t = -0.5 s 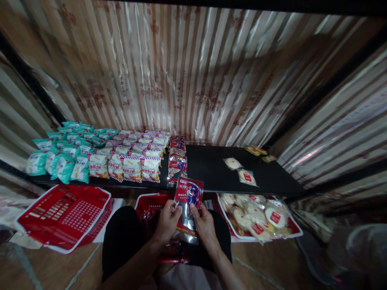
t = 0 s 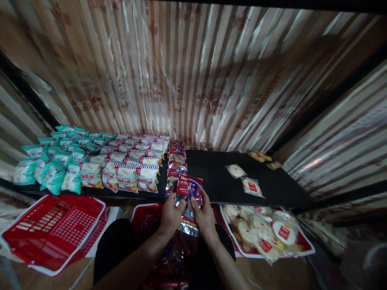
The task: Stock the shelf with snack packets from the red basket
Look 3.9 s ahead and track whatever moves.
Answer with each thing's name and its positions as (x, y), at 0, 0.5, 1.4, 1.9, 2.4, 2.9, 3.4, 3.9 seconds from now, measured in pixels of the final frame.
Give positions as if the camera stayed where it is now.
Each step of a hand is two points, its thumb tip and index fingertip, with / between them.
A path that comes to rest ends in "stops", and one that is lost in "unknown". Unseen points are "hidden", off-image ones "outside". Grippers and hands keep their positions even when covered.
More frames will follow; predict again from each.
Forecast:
red and silver snack packet: (189, 204) (182, 180) (179, 178) stops
left hand: (184, 201)/(181, 196) (179, 181)/(175, 172) (171, 173)/(173, 170) (170, 175)/(172, 170) (171, 177)/(172, 171) (174, 180)/(172, 171) (173, 180)/(172, 173) (174, 181)/(174, 174)
right hand: (194, 196)/(201, 189) (188, 173)/(188, 169) (183, 165)/(182, 162) (176, 162)/(176, 157) (170, 160)/(172, 156) stops

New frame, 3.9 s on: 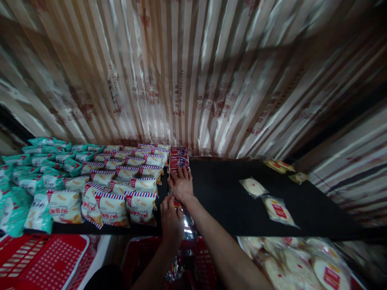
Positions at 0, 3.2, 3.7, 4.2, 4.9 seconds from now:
right hand: (169, 179)/(171, 172) (160, 288)/outside outside outside outside

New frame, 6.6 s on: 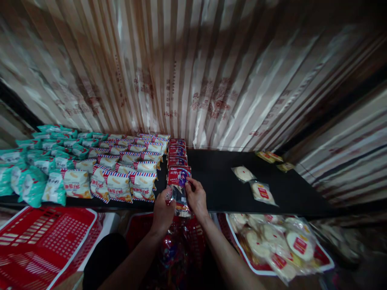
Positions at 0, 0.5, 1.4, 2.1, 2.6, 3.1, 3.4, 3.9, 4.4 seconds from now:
right hand: (187, 183)/(185, 179) (183, 184)/(184, 179) (169, 182)/(170, 173) (168, 179)/(171, 169) (171, 180)/(171, 169) (174, 179)/(175, 166) (174, 179)/(175, 166) (172, 179)/(172, 168) (179, 193)/(176, 182)

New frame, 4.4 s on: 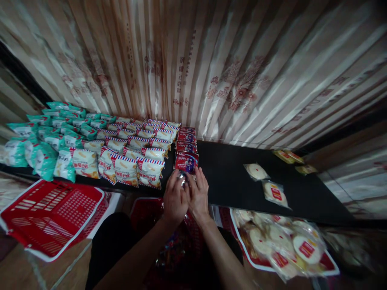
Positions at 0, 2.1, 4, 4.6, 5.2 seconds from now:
red and silver snack packet: hidden (166, 248) (201, 159) (191, 137) (188, 137)
right hand: (189, 185)/(187, 173) (170, 246)/(161, 242) (208, 161)/(208, 156) (195, 137)/(194, 136) (193, 137)/(191, 137)

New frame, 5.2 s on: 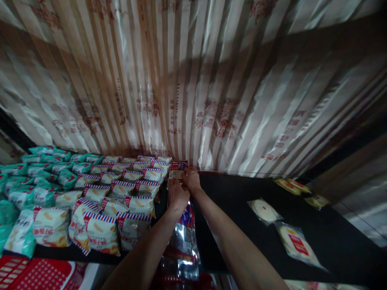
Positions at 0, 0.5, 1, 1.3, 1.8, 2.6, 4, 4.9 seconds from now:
left hand: (182, 188)/(180, 178) (184, 190)/(183, 179) (184, 190)/(181, 178) (182, 190)/(178, 179) (183, 190)/(179, 179) (187, 204)/(188, 187) outside outside
right hand: (184, 172)/(182, 172) (185, 172)/(183, 174) (180, 173)/(179, 170) (178, 173)/(176, 170) (179, 173)/(177, 169) (187, 184)/(183, 189) unknown

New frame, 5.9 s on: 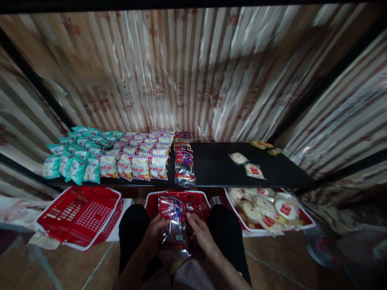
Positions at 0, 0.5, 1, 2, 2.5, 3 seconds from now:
red and silver snack packet: (174, 228) (188, 223) (195, 215) (200, 166) (188, 147) (184, 147)
left hand: (170, 220)/(172, 217) (186, 211)/(191, 212) (197, 200)/(195, 202) (199, 171)/(192, 168) (189, 156)/(181, 150) unknown
right hand: (188, 214)/(183, 222) (196, 203)/(190, 201) (202, 197)/(196, 193) (205, 152)/(205, 154) (191, 139)/(192, 138) (189, 140)/(188, 138)

